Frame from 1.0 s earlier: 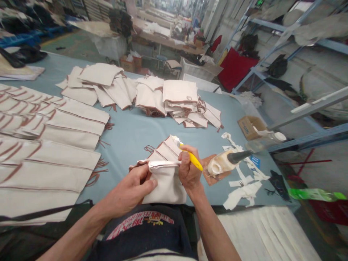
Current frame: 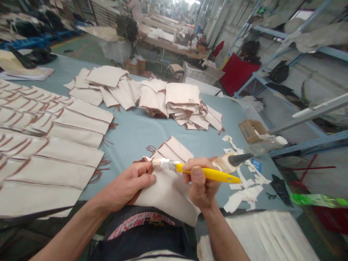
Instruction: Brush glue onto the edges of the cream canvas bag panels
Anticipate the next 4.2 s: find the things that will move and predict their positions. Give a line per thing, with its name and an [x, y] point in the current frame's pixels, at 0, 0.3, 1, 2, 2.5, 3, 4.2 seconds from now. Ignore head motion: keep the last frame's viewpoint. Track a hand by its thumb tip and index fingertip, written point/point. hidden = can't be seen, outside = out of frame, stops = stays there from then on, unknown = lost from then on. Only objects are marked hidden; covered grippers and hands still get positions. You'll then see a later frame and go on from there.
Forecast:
yellow-handled glue brush: [195, 171] [207, 173] [201, 156] [197, 159] [198, 157] [180, 156] [206, 145]
cream canvas bag panel with brown trim: [165, 190] [165, 188] [158, 172] [162, 176] [160, 172] [160, 164] [174, 161]
left hand: [162, 180]/[161, 181] [160, 180]/[152, 183] [157, 166]/[156, 178] [154, 165]/[154, 168] [151, 158]/[149, 163] [151, 159]/[143, 164] [158, 156]/[160, 163]
right hand: [194, 165]/[184, 170] [206, 169]/[193, 172] [208, 150]/[196, 154] [195, 155]/[189, 154] [195, 154]/[189, 151] [175, 155]/[171, 151] [201, 136]/[197, 144]

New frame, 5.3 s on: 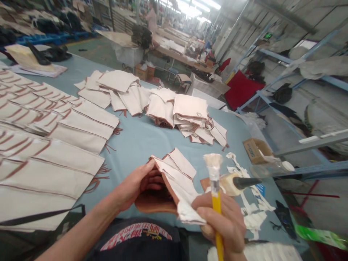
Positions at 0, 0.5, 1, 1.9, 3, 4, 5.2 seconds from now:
yellow-handled glue brush: [216, 207] [185, 206] [187, 189] [183, 199] [198, 174] [186, 190] [218, 187]
cream canvas bag panel with brown trim: [170, 188] [160, 190] [161, 189] [166, 192] [165, 186] [161, 185] [161, 189]
left hand: [158, 161]/[165, 172] [170, 161]/[163, 172] unknown
right hand: [193, 217]/[193, 214] [165, 220]/[171, 215] [175, 193]/[174, 192] [170, 206]/[173, 205] [186, 180]/[182, 173] [179, 191]/[172, 191] [216, 184]/[200, 185]

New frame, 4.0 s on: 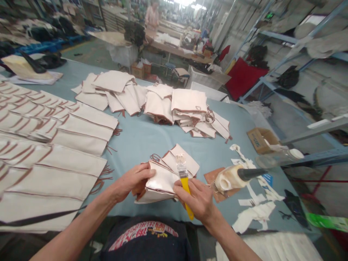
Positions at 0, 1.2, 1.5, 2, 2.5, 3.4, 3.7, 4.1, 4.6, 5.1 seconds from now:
yellow-handled glue brush: [185, 186] [212, 182] [185, 168] [195, 166] [203, 179] [189, 187] [203, 178] [188, 180] [191, 181] [188, 180]
cream canvas bag panel with brown trim: [160, 183] [159, 187] [158, 188] [164, 188] [165, 190] [156, 172] [156, 171] [154, 170] [155, 170] [154, 173]
right hand: [178, 187]/[172, 188] [209, 178]/[193, 180] [176, 163]/[169, 171] [193, 165]/[183, 168] [196, 176]/[186, 179] [185, 179]/[176, 189] [199, 171]/[189, 182] [191, 167]/[183, 180] [190, 169]/[182, 183] [188, 168]/[180, 182]

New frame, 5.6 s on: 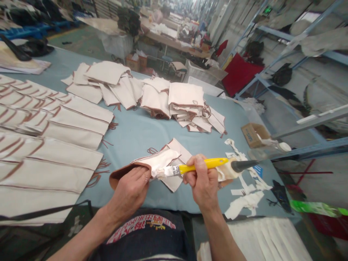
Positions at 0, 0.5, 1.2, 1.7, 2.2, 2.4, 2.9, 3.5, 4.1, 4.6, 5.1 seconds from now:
yellow-handled glue brush: [191, 167] [193, 177] [182, 174] [187, 156] [179, 163] [182, 163] [186, 166] [183, 157] [183, 164] [212, 164] [198, 167]
cream canvas bag panel with brown trim: [152, 165] [151, 170] [147, 166] [145, 167] [149, 163] [148, 165] [148, 166] [162, 169] [169, 181] [176, 174] [174, 178]
left hand: [148, 176]/[155, 177] [149, 169]/[153, 174] [151, 168]/[156, 175] [152, 174]/[161, 175] [150, 174]/[161, 171] [151, 176]/[159, 177] [151, 178]/[160, 178] [157, 179]/[165, 189] [164, 191]/[164, 204] [148, 180]/[153, 180] [166, 182]/[164, 189]
right hand: [197, 155]/[187, 167] [188, 172]/[180, 178] [177, 172]/[168, 178] [194, 145]/[186, 155] [189, 150]/[182, 160] [188, 152]/[182, 162] [191, 154]/[185, 163] [179, 155]/[175, 154] [179, 165]/[175, 169] [194, 170]/[195, 171] [181, 176]/[181, 176]

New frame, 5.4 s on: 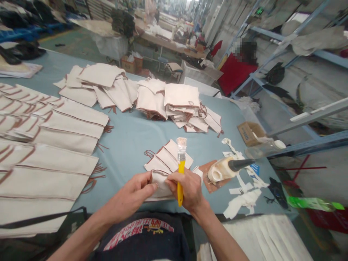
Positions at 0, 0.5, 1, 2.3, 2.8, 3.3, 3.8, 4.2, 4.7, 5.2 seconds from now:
yellow-handled glue brush: [181, 171] [200, 182] [179, 181] [183, 172] [197, 171] [193, 174] [189, 171] [188, 169] [188, 172] [185, 183]
cream canvas bag panel with brown trim: [164, 185] [159, 177] [157, 182] [159, 183] [150, 166] [147, 166] [148, 164] [148, 165] [148, 167] [148, 170]
left hand: [164, 186]/[164, 194] [156, 177]/[156, 179] [156, 174]/[154, 184] [158, 180]/[157, 190] [151, 178]/[153, 189] [148, 178]/[153, 185] [151, 177]/[157, 179] [150, 178]/[156, 180] [151, 182]/[156, 185] [151, 184]/[156, 186]
right hand: [168, 180]/[166, 180] [201, 182]/[189, 177] [172, 178]/[166, 184] [185, 170]/[177, 174] [203, 162]/[191, 170] [193, 163]/[184, 175] [193, 162]/[184, 175] [190, 160]/[185, 171] [188, 161]/[183, 172] [182, 171]/[175, 184]

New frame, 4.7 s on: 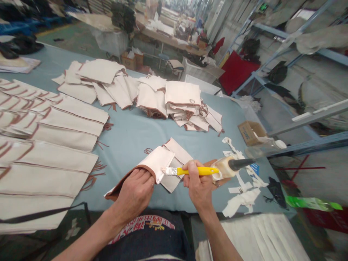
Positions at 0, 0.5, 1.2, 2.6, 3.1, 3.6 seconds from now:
yellow-handled glue brush: [189, 171] [185, 183] [189, 168] [184, 176] [174, 175] [164, 173]
cream canvas bag panel with brown trim: [148, 166] [148, 168] [148, 168] [124, 159] [102, 162] hidden
left hand: [151, 180]/[156, 184] [151, 183]/[156, 185] [151, 182]/[156, 185] [109, 152]/[114, 150] [84, 154]/[86, 154] unknown
right hand: [189, 161]/[184, 172] [183, 171]/[176, 183] [191, 159]/[184, 170] [188, 164]/[180, 173] unknown

